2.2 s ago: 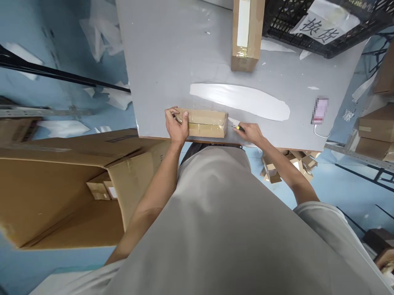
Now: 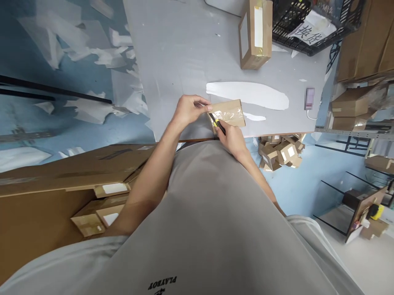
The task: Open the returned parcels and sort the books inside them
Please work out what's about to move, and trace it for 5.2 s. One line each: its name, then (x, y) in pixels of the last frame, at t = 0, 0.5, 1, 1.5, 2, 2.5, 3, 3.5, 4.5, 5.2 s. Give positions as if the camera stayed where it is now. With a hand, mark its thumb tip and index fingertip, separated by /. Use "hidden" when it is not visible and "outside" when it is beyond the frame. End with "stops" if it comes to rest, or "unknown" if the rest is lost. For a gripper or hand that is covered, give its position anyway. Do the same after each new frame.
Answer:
yellow and black utility knife: (218, 125) (217, 126) (214, 129) (216, 132) (222, 136) (222, 138) (222, 136) (218, 137) (235, 132) (246, 120)
left hand: (212, 108)/(210, 105) (210, 109)/(210, 107) (210, 111)/(210, 109) (208, 111)/(210, 109) (209, 112)/(210, 110) (209, 110)/(210, 109) (209, 110)/(210, 108) (208, 107)/(209, 106) (215, 110)/(217, 105) (239, 128)/(245, 120)
right hand: (216, 126)/(214, 126) (213, 127)/(213, 128) (216, 131)/(213, 134) (217, 134)/(215, 136) (218, 136)/(215, 141) (220, 140)/(217, 143) (220, 137)/(216, 139) (216, 140)/(213, 145) (234, 134)/(230, 133) (245, 123)/(242, 123)

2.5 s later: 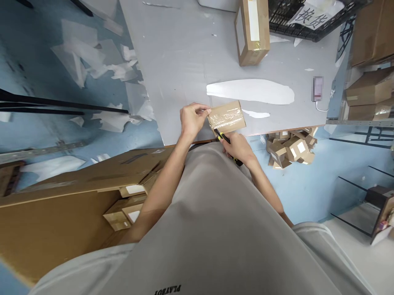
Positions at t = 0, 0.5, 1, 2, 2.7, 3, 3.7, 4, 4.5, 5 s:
yellow and black utility knife: (223, 138) (223, 136) (219, 137) (236, 131) (247, 118) (246, 119) (246, 128) (247, 133) (248, 130) (261, 111)
left hand: (209, 111)/(210, 109) (209, 111)/(210, 109) (208, 108)/(209, 106) (215, 110)/(216, 105) (240, 126)/(246, 118) (239, 127)/(244, 119) (241, 130)/(243, 122) (240, 129)/(242, 122) (241, 129)/(242, 121) (233, 119)/(227, 107)
right hand: (221, 140)/(219, 144) (221, 137)/(218, 139) (218, 140)/(215, 145) (234, 133)/(231, 133) (246, 121)/(243, 122) (245, 121)/(243, 122) (247, 130)/(247, 130) (249, 135)/(248, 136) (251, 133)/(248, 132) (258, 112)/(256, 117)

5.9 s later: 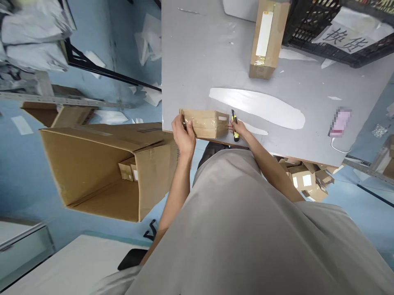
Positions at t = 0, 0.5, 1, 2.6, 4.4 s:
small taped cardboard box: (205, 124) (224, 121) (245, 129) (247, 132) (241, 130)
yellow and black utility knife: (235, 127) (253, 118) (273, 132) (266, 138) (268, 139)
left hand: (188, 121)/(183, 112) (198, 115)/(200, 112) (224, 123)/(226, 119) (233, 133)/(234, 123) (228, 118)/(226, 110)
right hand: (230, 121)/(229, 122) (252, 121)/(251, 124) (269, 130)/(267, 132) (258, 138)/(258, 137) (265, 141)/(265, 142)

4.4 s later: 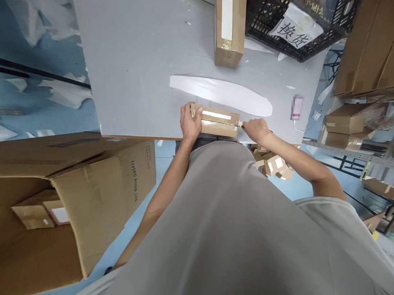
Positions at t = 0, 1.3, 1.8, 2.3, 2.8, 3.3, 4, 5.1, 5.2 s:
small taped cardboard box: (217, 121) (232, 119) (234, 116) stops
yellow and black utility knife: (246, 127) (254, 108) (255, 108) (232, 131) (229, 130) (228, 129) (239, 135) (255, 121) (256, 117)
left hand: (202, 109)/(196, 102) (218, 113)/(218, 117) (220, 110)/(218, 107) (221, 110)/(218, 108) (221, 109)/(218, 109) (220, 110)/(218, 109) (216, 109)/(216, 107) (247, 129)/(249, 117) (247, 129)/(249, 116)
right hand: (244, 129)/(244, 131) (245, 107)/(248, 110) (248, 105)/(251, 102) (228, 132)/(226, 121) (227, 131)/(224, 120) (226, 131)/(224, 120) (236, 135)/(233, 127) (251, 122)/(252, 116) (251, 121)/(252, 116)

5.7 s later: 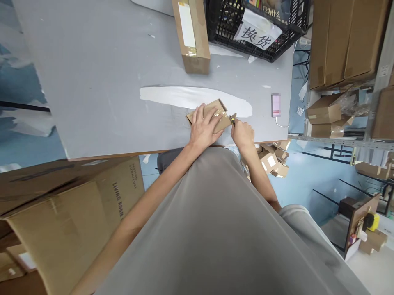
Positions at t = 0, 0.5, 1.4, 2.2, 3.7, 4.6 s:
small taped cardboard box: (211, 118) (203, 124) (192, 122) stops
yellow and black utility knife: (233, 120) (245, 124) (240, 129) stops
left hand: (224, 131)/(224, 116) (213, 139)/(216, 124) (164, 127)/(167, 125) (180, 145)/(176, 138) (178, 127)/(183, 124) (186, 128)/(187, 121)
right hand: (236, 128)/(234, 127) (243, 127)/(245, 124) unknown

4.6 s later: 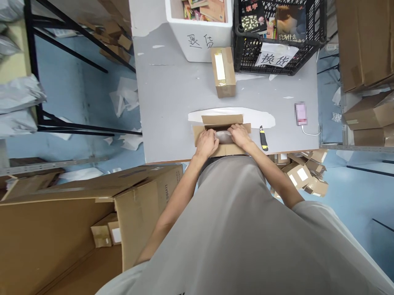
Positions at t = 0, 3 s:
book in white translucent wrap: (223, 137) (238, 123)
left hand: (216, 139)/(217, 133) (218, 131)/(230, 126)

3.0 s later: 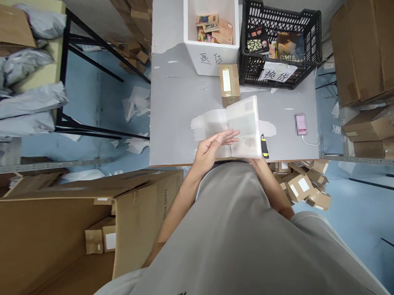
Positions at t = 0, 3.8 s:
left hand: (223, 136)/(234, 131) (233, 135)/(233, 130)

